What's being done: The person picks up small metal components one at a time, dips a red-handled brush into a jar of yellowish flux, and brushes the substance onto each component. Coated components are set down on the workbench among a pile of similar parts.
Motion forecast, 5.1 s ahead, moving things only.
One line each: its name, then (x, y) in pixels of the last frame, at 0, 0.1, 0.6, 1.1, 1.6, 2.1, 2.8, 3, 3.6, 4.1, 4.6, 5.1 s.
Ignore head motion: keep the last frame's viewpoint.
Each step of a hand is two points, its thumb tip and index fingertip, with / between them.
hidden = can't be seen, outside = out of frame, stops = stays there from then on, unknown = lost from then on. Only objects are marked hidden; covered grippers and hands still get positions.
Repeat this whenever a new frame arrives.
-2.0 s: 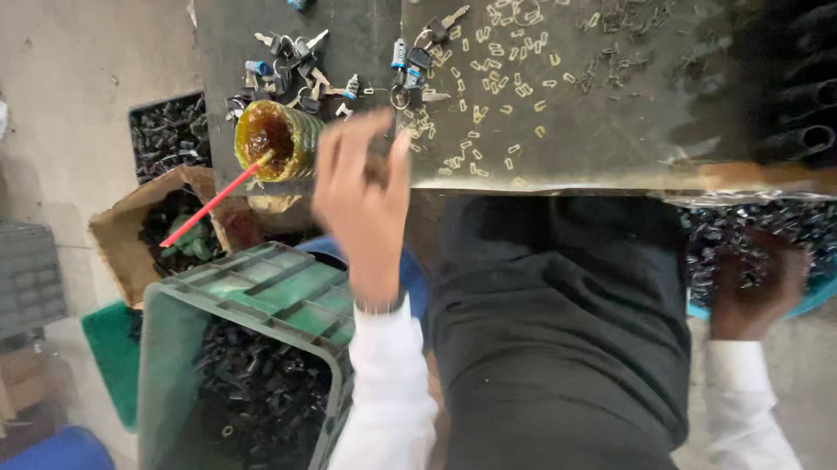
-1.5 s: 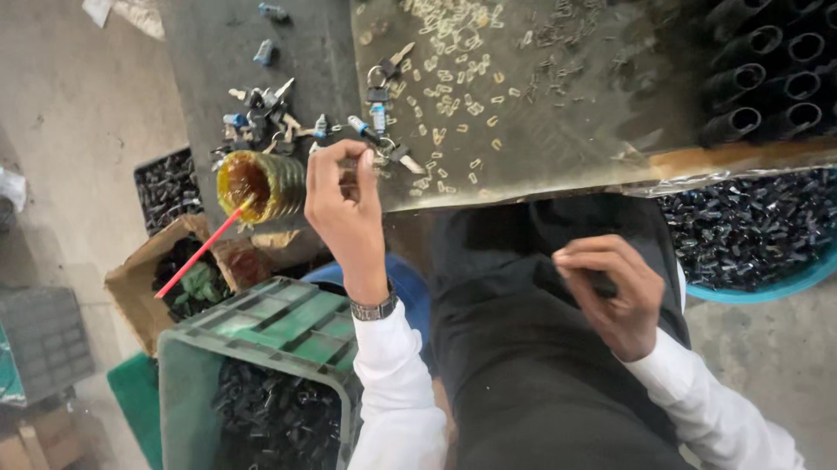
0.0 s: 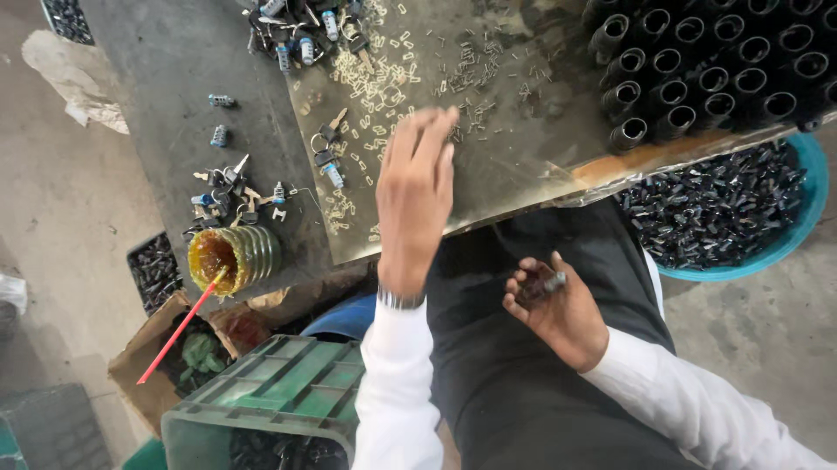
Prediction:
red-handled brush: (180, 326) (180, 326) (180, 326) (180, 326) (180, 326) (180, 326) (180, 326) (180, 326) (180, 326) (249, 330) (373, 300) (378, 296)
small lock cylinder with keys: (551, 282) (548, 267) (529, 262) (542, 277) (519, 247) (499, 268) (492, 281) (493, 284) (476, 294) (468, 284) (483, 276) (481, 280)
left hand: (447, 146)/(453, 107) (446, 136)/(464, 89) (421, 206)/(440, 177) (428, 206)/(427, 176) (423, 244)/(418, 234) (466, 279)/(461, 270) (483, 281)/(476, 269) (484, 283)/(474, 269) (198, 323)/(170, 322) (205, 363)/(227, 343) (328, 306)/(348, 300) (336, 302)/(355, 297)
right hand: (559, 256)/(532, 268) (561, 255)/(528, 268) (535, 274)/(506, 261) (545, 289)/(520, 277) (532, 258)/(507, 250) (517, 279)/(493, 272) (511, 290)/(487, 281) (510, 296)/(492, 279) (493, 298)/(474, 289) (487, 291)/(479, 278) (497, 286)/(494, 272) (496, 291)/(492, 278)

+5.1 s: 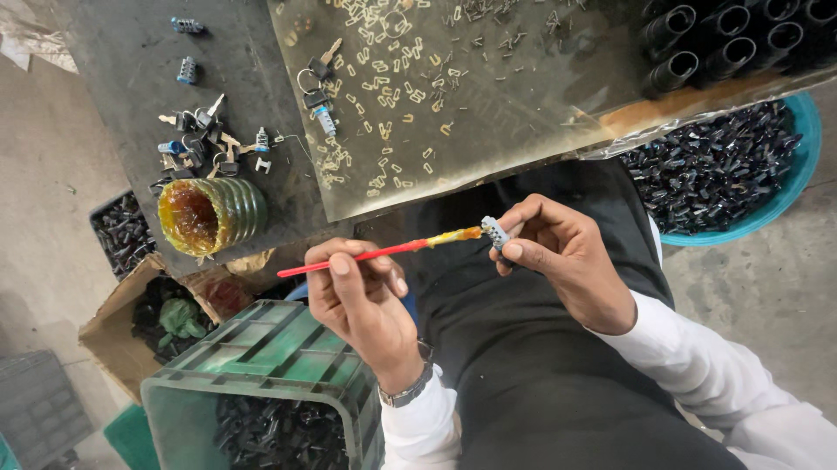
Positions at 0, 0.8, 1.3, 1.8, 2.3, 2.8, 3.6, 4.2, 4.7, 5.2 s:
red-handled brush: (381, 252) (148, 300) (131, 292) stops
small lock cylinder with keys: (496, 234) (619, 179) (667, 211) hidden hidden hidden hidden hidden hidden hidden
small lock cylinder with keys: (324, 120) (324, 120) (323, 112) (508, 237) (563, 223) (537, 222) (522, 245) (516, 246) (516, 225) (494, 227)
left hand: (335, 257)/(355, 252) (119, 305)/(116, 298) (335, 113)/(315, 122) (493, 223)/(469, 201) (504, 187)/(484, 142) (490, 217)/(481, 206) (512, 246)/(508, 231) (507, 245)/(504, 233) (503, 225)/(500, 220) (480, 225)/(477, 214)
right hand: (508, 247)/(503, 233) (626, 187)/(622, 179) (632, 189)/(626, 175) (502, 245)/(488, 249) (582, 221)/(546, 236) (547, 237)/(528, 227) (530, 262)/(522, 255) (523, 262)/(518, 257) (519, 241)/(518, 237) (502, 238)/(498, 235)

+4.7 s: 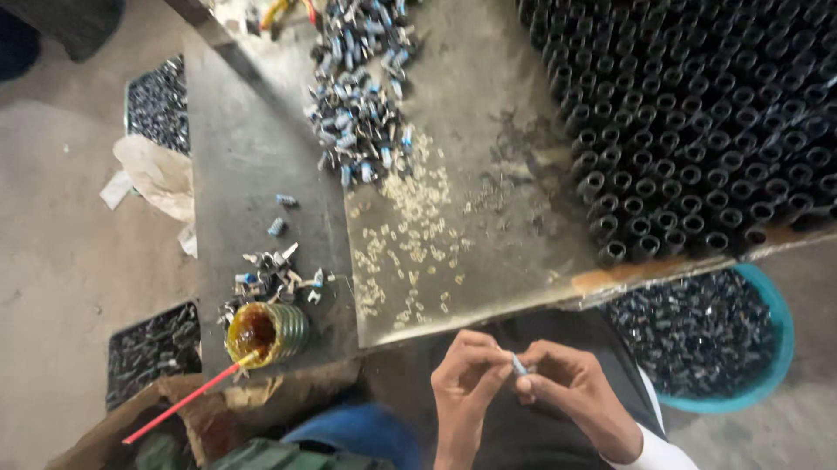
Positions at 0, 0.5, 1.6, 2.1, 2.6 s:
red-handled brush: (191, 397) (191, 397) (166, 409) (328, 368) (385, 369)
small lock cylinder with keys: (518, 367) (499, 368) (477, 376) (489, 343) (502, 339)
left hand: (507, 366)/(504, 361) (487, 365)/(485, 355) (184, 384)/(187, 377) (311, 371)/(324, 361) (356, 370)/(374, 362)
right hand: (521, 382)/(520, 379) (507, 380)/(503, 377) (488, 385)/(480, 383) (498, 358)/(492, 346) (511, 355)/(511, 340)

